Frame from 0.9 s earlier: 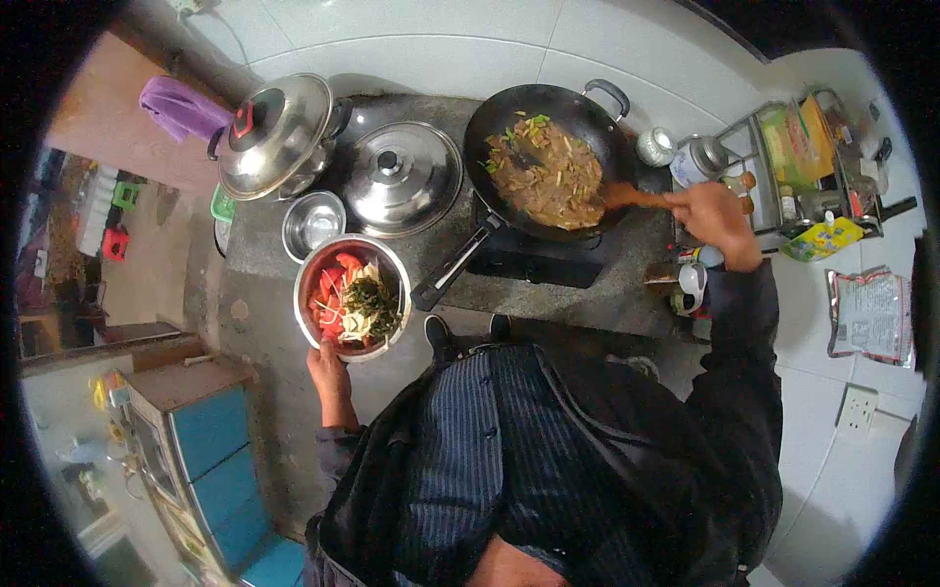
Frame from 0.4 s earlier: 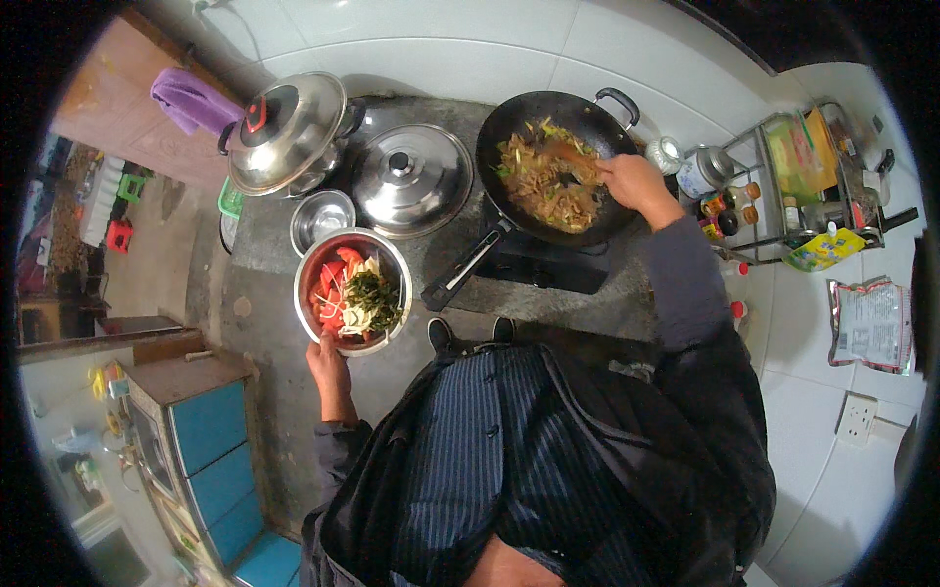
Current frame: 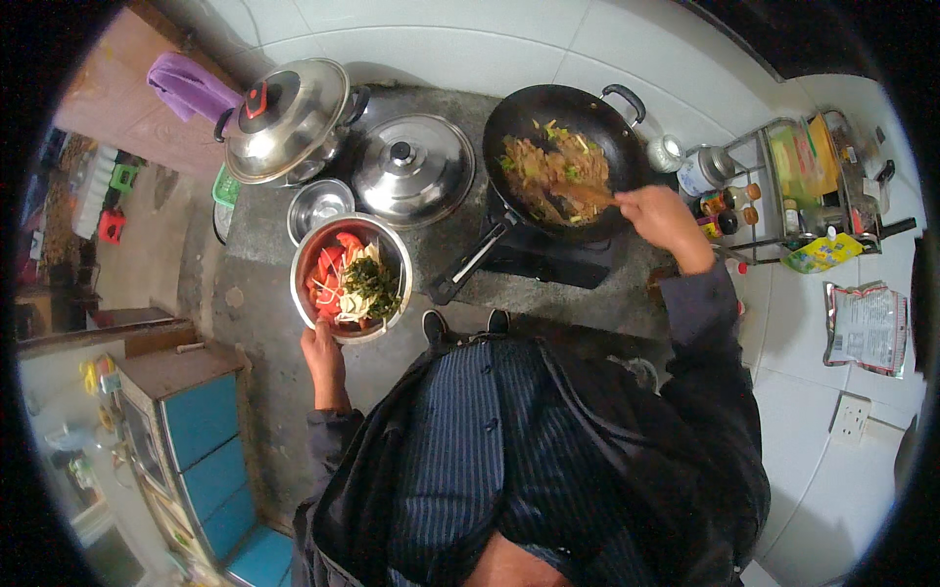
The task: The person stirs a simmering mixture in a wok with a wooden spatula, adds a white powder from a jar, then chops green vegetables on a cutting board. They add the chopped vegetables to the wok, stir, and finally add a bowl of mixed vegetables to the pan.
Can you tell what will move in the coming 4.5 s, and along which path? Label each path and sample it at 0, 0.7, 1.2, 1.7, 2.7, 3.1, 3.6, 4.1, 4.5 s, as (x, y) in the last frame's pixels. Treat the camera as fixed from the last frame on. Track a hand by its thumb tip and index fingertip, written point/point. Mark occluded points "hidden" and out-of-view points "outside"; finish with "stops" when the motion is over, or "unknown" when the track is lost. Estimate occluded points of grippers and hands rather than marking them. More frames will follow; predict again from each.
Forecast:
wooden spatula: (592, 195) (615, 167) (617, 183) (594, 154) (645, 215) (600, 149) (585, 193) (640, 204) (597, 227)
right hand: (627, 212)/(621, 201) (652, 183)/(643, 172) (651, 204)/(644, 194) (615, 167)/(612, 161) (670, 226)/(664, 215) (624, 174)/(621, 165) (618, 208)/(611, 197) (668, 219)/(662, 207) (640, 238)/(634, 227)

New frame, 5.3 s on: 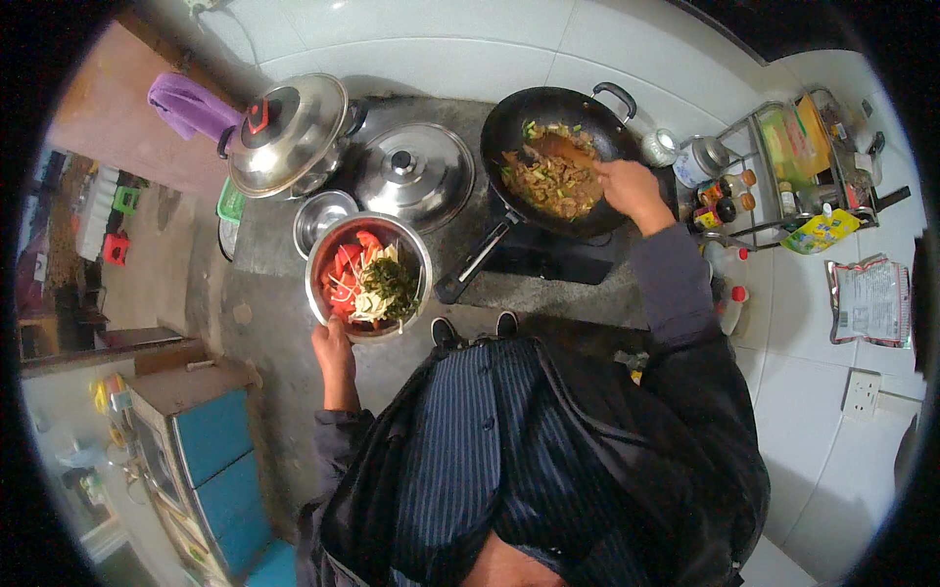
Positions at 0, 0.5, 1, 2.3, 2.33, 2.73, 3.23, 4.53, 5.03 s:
wooden spatula: (573, 156) (591, 204) (612, 208) (597, 215) (596, 206) (563, 168) (592, 186) (592, 149) (569, 203)
large steel mixing bowl: (369, 276) (362, 268) (411, 189) (427, 132) (419, 138) (383, 235) (390, 269) (400, 267) (401, 271)
mixed tomatoes, mushrooms and greens: (369, 280) (361, 272) (403, 194) (562, 172) (562, 172) (547, 157) (547, 169) (548, 161) (548, 162)
left hand: (333, 313)/(344, 314) (325, 306)/(337, 305) (355, 213)/(356, 222) (383, 164)/(379, 167) (377, 174)/(373, 182) (355, 271)/(363, 275) (369, 306)/(377, 305) (378, 303)/(385, 303) (380, 306)/(388, 308)
right hand: (605, 175)/(598, 165) (626, 235)/(620, 217) (641, 245)/(639, 228) (629, 238)/(623, 225) (629, 230)/(623, 217) (603, 194)/(598, 185) (635, 211)/(631, 199) (622, 176)/(618, 167) (611, 225)/(607, 216)

